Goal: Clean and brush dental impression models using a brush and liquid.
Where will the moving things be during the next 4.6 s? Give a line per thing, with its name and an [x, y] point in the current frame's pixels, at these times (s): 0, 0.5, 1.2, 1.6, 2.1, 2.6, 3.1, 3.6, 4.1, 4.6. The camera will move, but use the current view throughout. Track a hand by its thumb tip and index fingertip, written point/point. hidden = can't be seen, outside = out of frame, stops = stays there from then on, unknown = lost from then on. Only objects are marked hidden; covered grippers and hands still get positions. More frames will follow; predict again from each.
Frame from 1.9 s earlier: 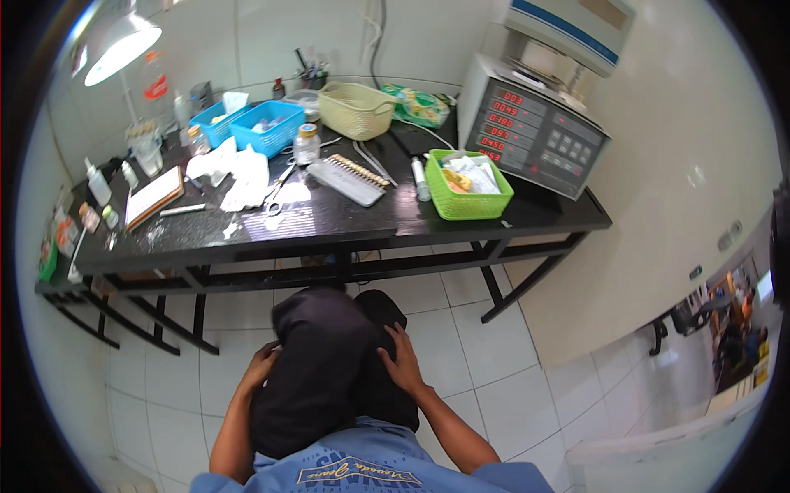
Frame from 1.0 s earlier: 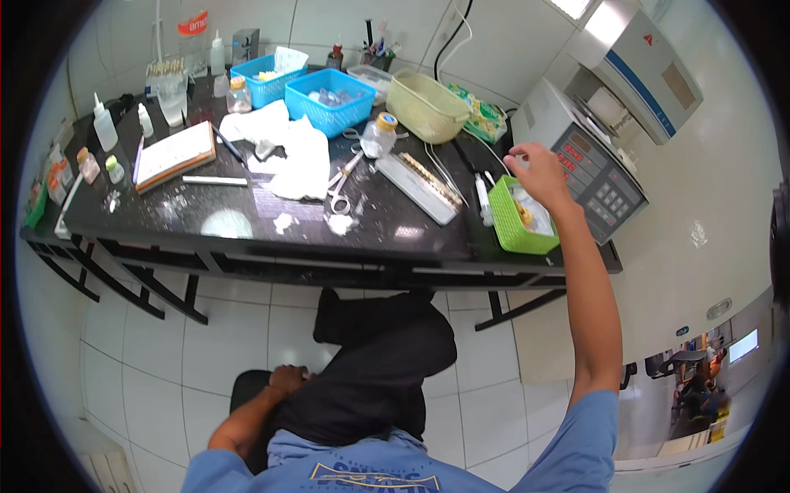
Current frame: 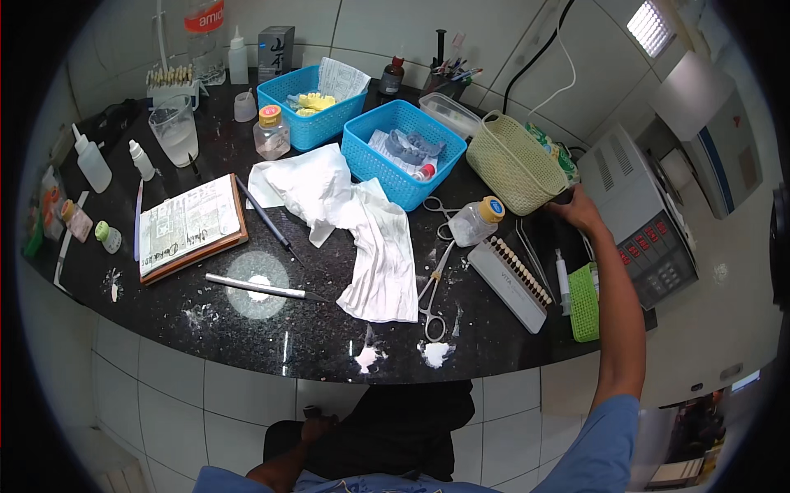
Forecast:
black smartphone: [562, 195] [563, 172] [550, 165] [551, 165] hidden hidden hidden hidden hidden hidden
blue-grey dental model: [405, 150] [405, 150] [405, 150] [405, 150] [405, 150] [405, 150] [406, 148] [438, 121] [382, 392] [362, 317]
left hand: [333, 422]/[331, 420] [330, 409]/[326, 407] [313, 360]/[311, 358] [310, 350]/[308, 347] [287, 366]/[285, 363] [265, 397]/[264, 394] [268, 386]/[274, 378] [317, 401]/[323, 372] [394, 408]/[377, 353] [367, 338]/[353, 278]
right hand: [543, 205]/[569, 187] [550, 190]/[580, 177] [533, 184]/[570, 176] [533, 180]/[572, 177] [530, 184]/[555, 181] [595, 175]/[601, 172] [430, 147]/[432, 137] [445, 149]/[455, 134] [411, 414]/[410, 391] [508, 92]/[515, 93]

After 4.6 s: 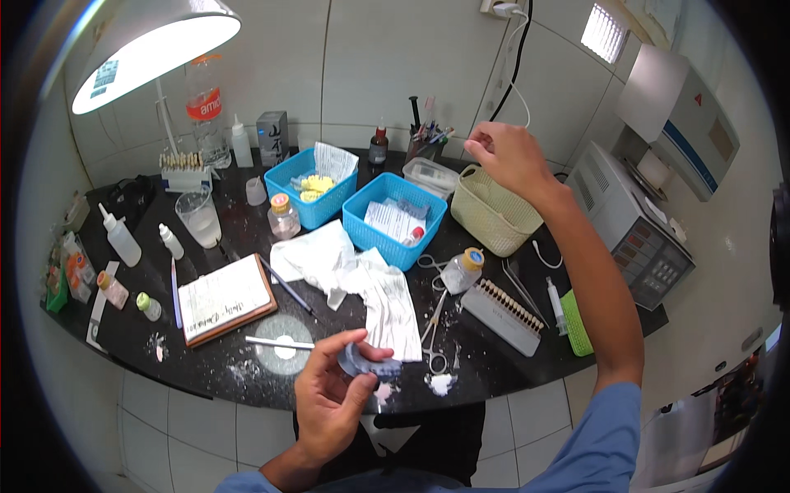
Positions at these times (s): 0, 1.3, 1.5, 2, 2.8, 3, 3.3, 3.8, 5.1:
blue-grey dental model: [368, 361] [370, 437] [408, 450] [419, 453] [410, 455] [411, 451] [420, 450] [415, 445] [383, 444]
red-handled toothbrush: [428, 118] [550, 321] [490, 455] [455, 442] [458, 442] [451, 440] [442, 449] [476, 437] [382, 284]
left hand: [374, 376]/[357, 332] [379, 448]/[356, 410] [397, 451]/[398, 420] [415, 451]/[418, 430] [408, 454]/[408, 433] [410, 451]/[414, 431] [414, 443]/[421, 424] [410, 445]/[413, 422] [387, 460]/[368, 423]
right hand: [468, 148]/[475, 146] [571, 295]/[555, 258] [486, 447]/[471, 433] [457, 446]/[453, 435] [459, 444]/[452, 434] [457, 449]/[449, 438] [454, 448]/[440, 436] [479, 446]/[473, 431] [392, 313]/[385, 298]

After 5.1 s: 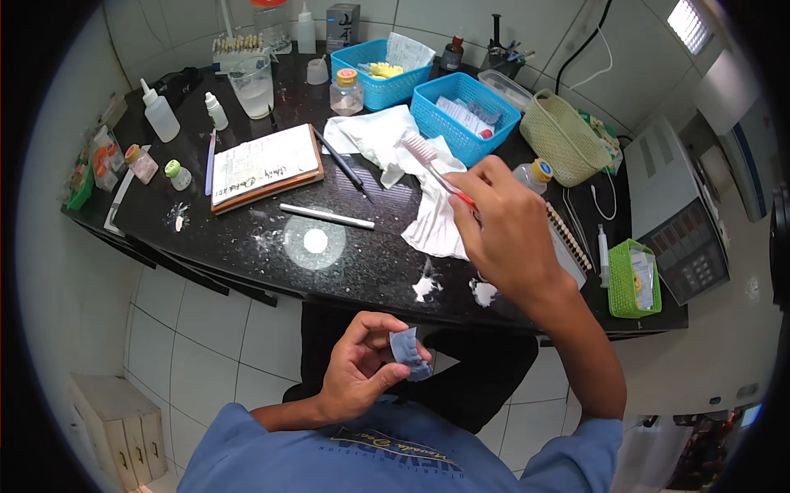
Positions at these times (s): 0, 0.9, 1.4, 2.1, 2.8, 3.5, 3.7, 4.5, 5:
blue-grey dental model: [410, 352] [357, 245] [454, 182] [453, 191] [448, 191] [425, 192] [426, 186] [419, 185] [432, 197]
red-handled toothbrush: [446, 180] [401, 169] [414, 170] stops
silver craft knife: [330, 217] [461, 191] [545, 178] [539, 207] [531, 204] [499, 186] [498, 179] [497, 189] [516, 194]
left hand: [412, 372]/[400, 324] [354, 267]/[349, 204] [449, 174]/[451, 157] [453, 191]/[459, 169] [450, 209]/[448, 172] [432, 195]/[418, 161] [433, 189]/[419, 156] [421, 181]/[414, 148] [431, 185]/[431, 168]
right hand: [458, 202]/[454, 184] [427, 198]/[435, 180] [494, 176]/[488, 159] [477, 218]/[481, 202] [468, 222]/[467, 208] [461, 206]/[462, 202] [460, 200]/[455, 196] [455, 196]/[454, 187] [461, 207]/[462, 193]

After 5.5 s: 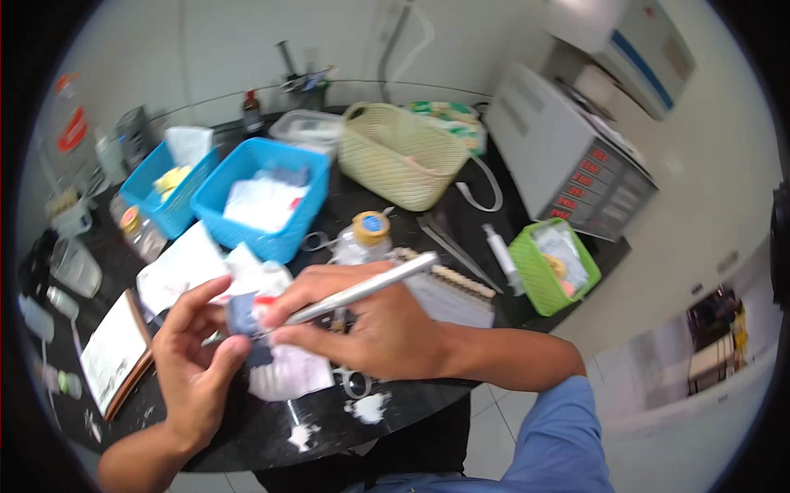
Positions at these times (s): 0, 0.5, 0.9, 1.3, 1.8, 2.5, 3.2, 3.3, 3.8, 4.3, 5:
blue-grey dental model: [249, 327] [291, 311] [296, 315] [288, 306] [292, 307] [311, 310] [308, 312] [310, 312] [301, 317] [303, 315] [308, 311]
silver craft knife: [352, 293] [366, 279] [387, 291] [390, 305] [390, 323] [393, 361] [382, 291] [383, 294] [386, 292] [387, 302] [373, 300]
left hand: [249, 337]/[225, 277] [277, 344]/[258, 287] [277, 345]/[256, 296] [262, 337]/[246, 287] [268, 339]/[252, 289] [278, 345]/[268, 293] [275, 334]/[267, 288] [276, 333]/[268, 289] [273, 335]/[262, 287] [275, 338]/[266, 289] [282, 345]/[267, 293]
right hand: [286, 342]/[279, 323] [303, 329]/[302, 312] [308, 337]/[310, 320] [318, 318]/[313, 304] [317, 334]/[305, 318] [322, 351]/[308, 341] [319, 323]/[316, 306] [319, 325]/[315, 308] [316, 327]/[316, 311] [316, 331]/[312, 313] [316, 334]/[308, 315]

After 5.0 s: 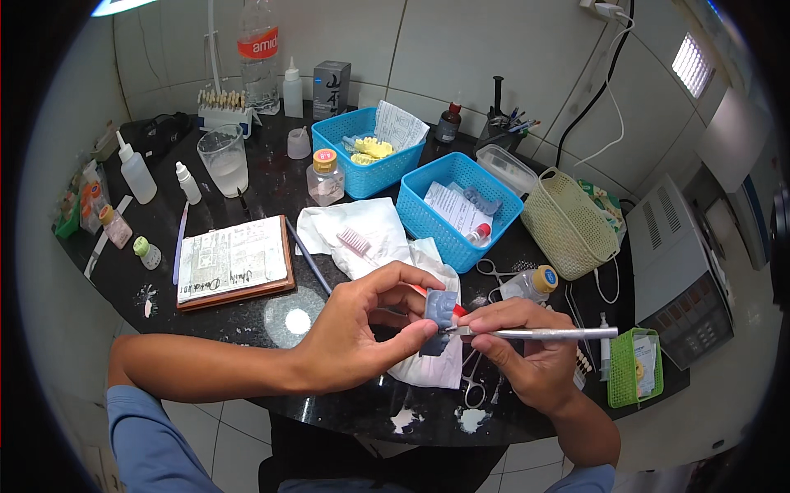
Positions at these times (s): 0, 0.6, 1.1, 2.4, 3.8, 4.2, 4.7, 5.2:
blue-grey dental model: [438, 319] [418, 317] [425, 312] [453, 175] [470, 219] stops
silver craft knife: [533, 334] [532, 330] [538, 336] [480, 397] [446, 453] [454, 461] [631, 360] [589, 312]
yellow dental model: hidden hidden hidden [572, 225] [546, 219] [564, 204] [573, 139] [340, 347]
left hand: [433, 339]/[434, 292] [421, 331]/[422, 285] [423, 330]/[422, 283] [440, 184]/[457, 167] [544, 199]/[545, 199] [561, 180]/[559, 179] [563, 110]/[546, 118] [319, 322]/[355, 308]
right hand: [474, 343]/[474, 325] [469, 340]/[464, 320] [474, 341]/[476, 322] [443, 376]/[448, 365] [431, 440]/[429, 423] [432, 435]/[430, 422] [593, 326]/[599, 308] [589, 346]/[594, 321]

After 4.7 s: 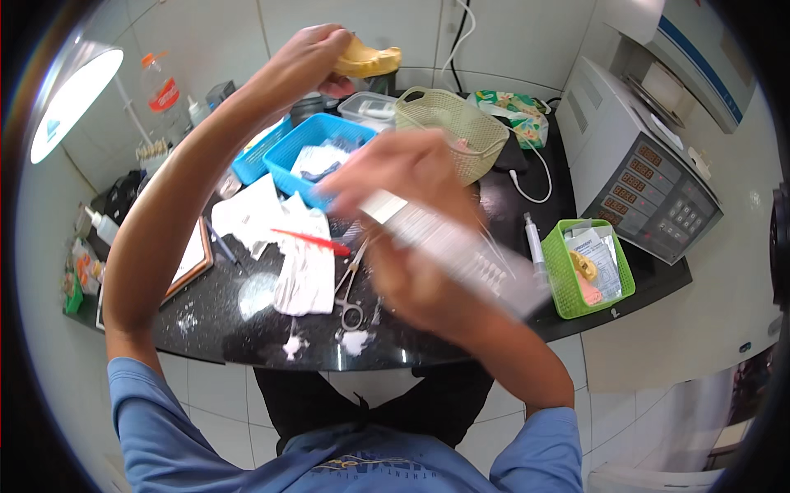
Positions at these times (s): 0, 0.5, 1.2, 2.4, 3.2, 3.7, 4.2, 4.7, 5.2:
red-handled toothbrush: [300, 237] [300, 237] [300, 237] [299, 241] [425, 421] [387, 426] [395, 424] [409, 429] [410, 417]
silver craft knife: [451, 246] [483, 215] hidden hidden hidden hidden hidden hidden hidden
yellow dental model: [367, 59] [222, 289] [251, 306] [261, 337] [347, 417] [341, 409] [343, 411] [367, 419] [375, 414]
left hand: [358, 40]/[362, 52] [200, 272]/[231, 260] [237, 333]/[258, 285] [280, 364]/[237, 293] [356, 433]/[347, 387] [349, 424]/[338, 382] [355, 430]/[343, 380] [363, 444]/[359, 387] [358, 440]/[348, 387]
right hand: [346, 214]/[337, 194] [494, 251]/[495, 223] [478, 223]/[477, 209] [329, 264]/[319, 241] [436, 434]/[427, 414] [401, 429]/[393, 407] [397, 427]/[390, 409] [386, 436]/[400, 394] [373, 440]/[389, 406]

